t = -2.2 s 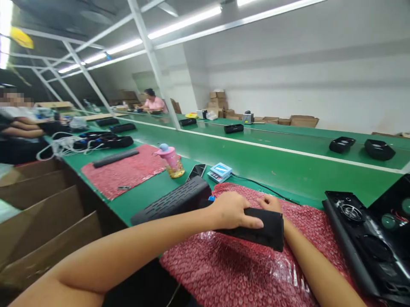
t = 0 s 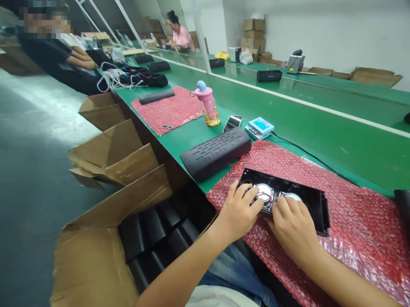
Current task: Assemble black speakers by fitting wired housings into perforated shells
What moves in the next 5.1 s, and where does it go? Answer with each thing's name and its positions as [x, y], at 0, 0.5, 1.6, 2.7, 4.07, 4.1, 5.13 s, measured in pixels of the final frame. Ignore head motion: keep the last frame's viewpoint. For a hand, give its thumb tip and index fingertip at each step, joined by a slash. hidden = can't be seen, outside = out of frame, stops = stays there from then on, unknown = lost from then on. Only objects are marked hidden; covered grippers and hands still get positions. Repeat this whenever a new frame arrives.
left hand: [258, 208]/[262, 202] [258, 208]/[259, 209] [259, 208]/[259, 210] [266, 210]/[261, 207] stops
right hand: [272, 213]/[274, 211] [274, 216]/[270, 224] [272, 212]/[272, 220] [300, 185]/[297, 181] stops

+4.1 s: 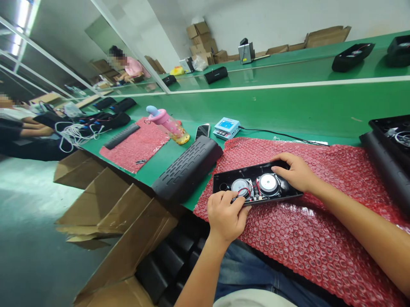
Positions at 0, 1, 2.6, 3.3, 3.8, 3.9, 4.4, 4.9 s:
black wired speaker housing: [256, 184] [256, 185] [258, 192] [258, 188] [258, 185] [258, 185] [234, 191] hidden
black perforated speaker shell: [386, 169] [386, 169] hidden [314, 142] [326, 144] [325, 148] [214, 209] [220, 198]
left hand: [248, 204]/[244, 202] [247, 203]/[245, 201] [246, 212]/[246, 208] [248, 210]/[245, 203] [224, 193]/[219, 179] [224, 194]/[221, 180] [226, 213]/[215, 180] [230, 211]/[216, 180]

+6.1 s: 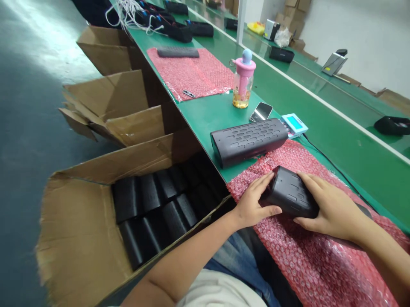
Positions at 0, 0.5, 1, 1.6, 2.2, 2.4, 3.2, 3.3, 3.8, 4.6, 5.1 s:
black perforated speaker shell: [304, 200] [314, 205] [310, 201] [317, 207] [320, 206] [322, 207] [324, 208] [324, 206] [320, 204] [315, 191] [315, 190]
black perforated speaker: [249, 142] [249, 142] [249, 142] [249, 142] [245, 142] [242, 139] [245, 141] [246, 140] [245, 140] [244, 134] [243, 133]
left hand: [283, 215]/[274, 172] [279, 211]/[271, 173] [275, 204]/[265, 172] [270, 197]/[269, 173] [259, 147]/[261, 118] [256, 142]/[258, 117] [250, 148]/[260, 119] [251, 148]/[262, 119] [245, 150]/[259, 118] [245, 144]/[257, 115] [245, 144]/[255, 115]
right hand: [296, 214]/[297, 175] [345, 186]/[333, 179] outside [324, 190]/[328, 200] [319, 189]/[313, 193] [317, 189]/[314, 194] [315, 190]/[316, 197] [315, 190]/[317, 196] [312, 221]/[321, 206] [322, 202]/[318, 178] [315, 196]/[319, 181]

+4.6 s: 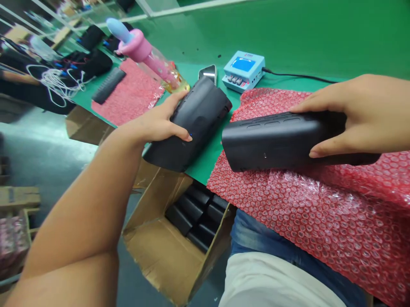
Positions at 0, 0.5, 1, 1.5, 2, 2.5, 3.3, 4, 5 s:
right hand: [310, 151]/[297, 120] [294, 150]/[298, 123] [290, 146]/[299, 128] [291, 144]/[299, 127] [287, 145]/[298, 125] [287, 144]/[296, 124] [302, 142]/[290, 125] [275, 148]/[288, 118] [269, 145]/[282, 116]

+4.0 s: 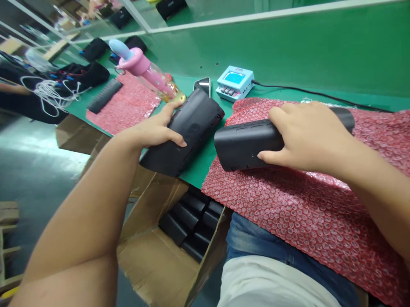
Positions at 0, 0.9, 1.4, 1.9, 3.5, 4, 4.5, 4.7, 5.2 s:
black perforated speaker shell: [283, 139] [283, 138] [283, 138] [282, 138] [280, 139] [279, 138] [278, 144] [274, 147] [274, 170]
black perforated speaker: [183, 133] [183, 133] [183, 133] [183, 133] hidden [184, 134] [184, 135] [184, 135] [191, 141]
right hand: [263, 151]/[273, 125] [258, 149]/[268, 122] [258, 147]/[268, 122] [258, 147]/[268, 122] [269, 146]/[274, 128] [278, 141]/[276, 128] [290, 145]/[276, 134] [290, 159]/[277, 142] [299, 195]/[253, 154]

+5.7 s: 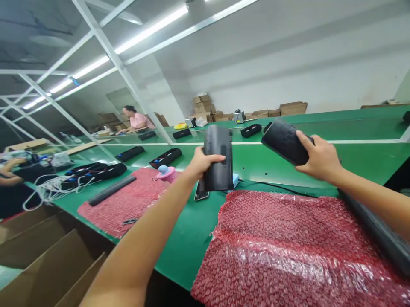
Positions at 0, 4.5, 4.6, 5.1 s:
black perforated speaker: [218, 158] [296, 162] stops
bunch of black perforated shells: hidden hidden outside [188, 253]
right hand: [295, 165]/[300, 134] [159, 268]/[162, 258] [161, 261]/[164, 255] [210, 242]/[214, 224]

